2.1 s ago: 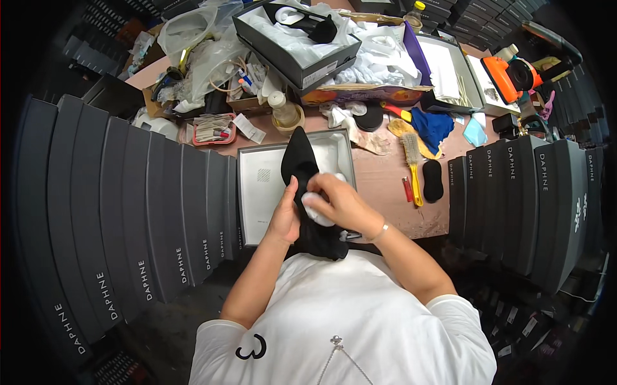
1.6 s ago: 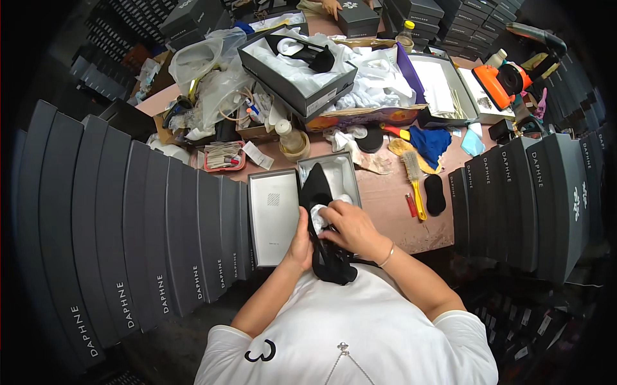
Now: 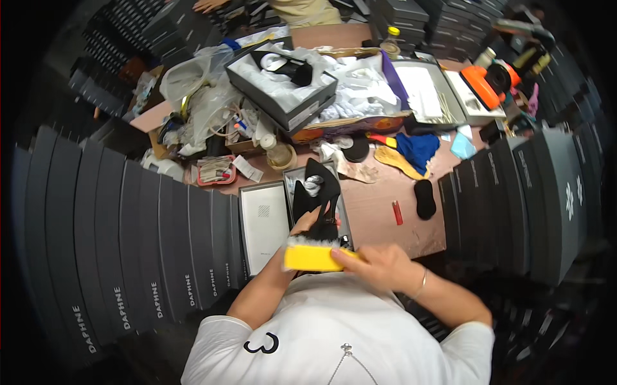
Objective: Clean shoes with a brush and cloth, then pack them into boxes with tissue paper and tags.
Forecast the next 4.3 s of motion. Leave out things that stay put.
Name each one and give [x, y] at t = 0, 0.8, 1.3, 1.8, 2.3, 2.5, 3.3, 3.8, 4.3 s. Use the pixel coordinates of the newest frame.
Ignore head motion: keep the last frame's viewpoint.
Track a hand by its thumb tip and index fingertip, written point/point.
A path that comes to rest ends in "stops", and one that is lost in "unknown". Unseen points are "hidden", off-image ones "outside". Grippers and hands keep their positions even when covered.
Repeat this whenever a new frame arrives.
black pointed high-heel shoe: [327, 204] [328, 228] [326, 223] [345, 226] [339, 207] [329, 220] [323, 222] [324, 250] [306, 261]
white tissue paper wad: [313, 185] [340, 205] [344, 206] hidden hidden hidden hidden hidden hidden
yellow shoe brush: [326, 259] [404, 171] [374, 171] [392, 170] [325, 254] [420, 168] [392, 180] [369, 193] [357, 260]
left hand: [327, 204]/[335, 218] [329, 230]/[322, 200] [329, 233]/[317, 197] [321, 222]/[341, 214] [312, 216]/[328, 212] [299, 230]/[318, 214] [301, 254]/[300, 218] [284, 305]/[302, 248] [318, 229]/[336, 233]
right hand: [365, 252]/[348, 235] [414, 189]/[407, 175] [359, 173]/[359, 183] [389, 172]/[382, 168] [382, 229]/[369, 213] [425, 186]/[426, 167] [373, 228]/[366, 208] [356, 204]/[349, 193] [374, 278]/[363, 259]

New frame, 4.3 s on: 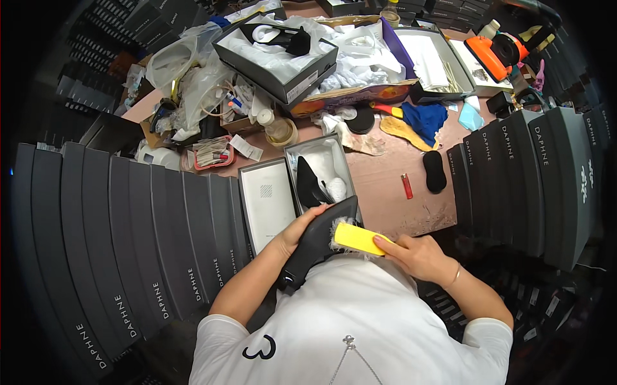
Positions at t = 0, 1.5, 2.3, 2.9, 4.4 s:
black pointed high-heel shoe: [314, 243] [318, 226] [304, 224] [298, 229] [260, 215]
yellow shoe brush: [371, 243] [318, 245] [316, 245] [300, 196] [368, 192]
left hand: [326, 208]/[345, 211] [307, 208]/[324, 206] [285, 207]/[316, 209] [270, 178]/[300, 176] [238, 181]/[245, 178]
right hand: [388, 259]/[376, 239] [364, 239]/[345, 222] [347, 252]/[326, 238] [328, 211]/[313, 186] [370, 217]/[374, 192]

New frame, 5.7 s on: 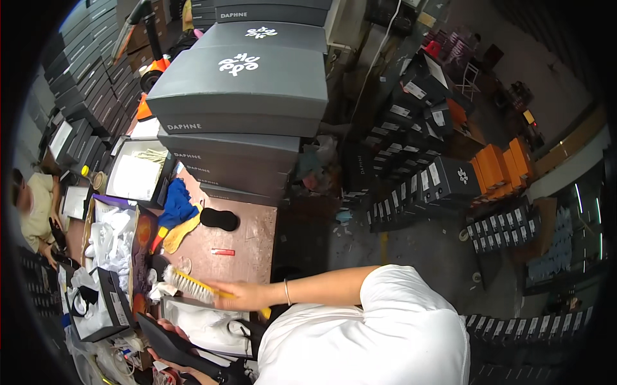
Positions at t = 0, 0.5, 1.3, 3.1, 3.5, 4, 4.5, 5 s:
black pointed high-heel shoe: [185, 352] [237, 345] [250, 358] [232, 370] [210, 367] [209, 343] [207, 348] [212, 350]
yellow shoe brush: [204, 289] [204, 300] [196, 354] [188, 304] [197, 289] [207, 290] stops
stained white cloth: [180, 269] [180, 269] [180, 269] [180, 269] [180, 269] [174, 277] [179, 324] [139, 347]
left hand: [148, 350]/[159, 318] [202, 329]/[223, 315] [212, 341]/[229, 329] [196, 371]/[207, 342] [179, 375]/[187, 346] [179, 350]/[185, 323] [180, 351]/[188, 327] [194, 361]/[195, 334]
right hand: [216, 306]/[202, 294] [243, 303]/[223, 302] [242, 339]/[213, 338] [218, 286]/[201, 288] [204, 279]/[192, 270] [183, 270]/[180, 264] [187, 328]/[183, 324] [148, 345]/[137, 346]

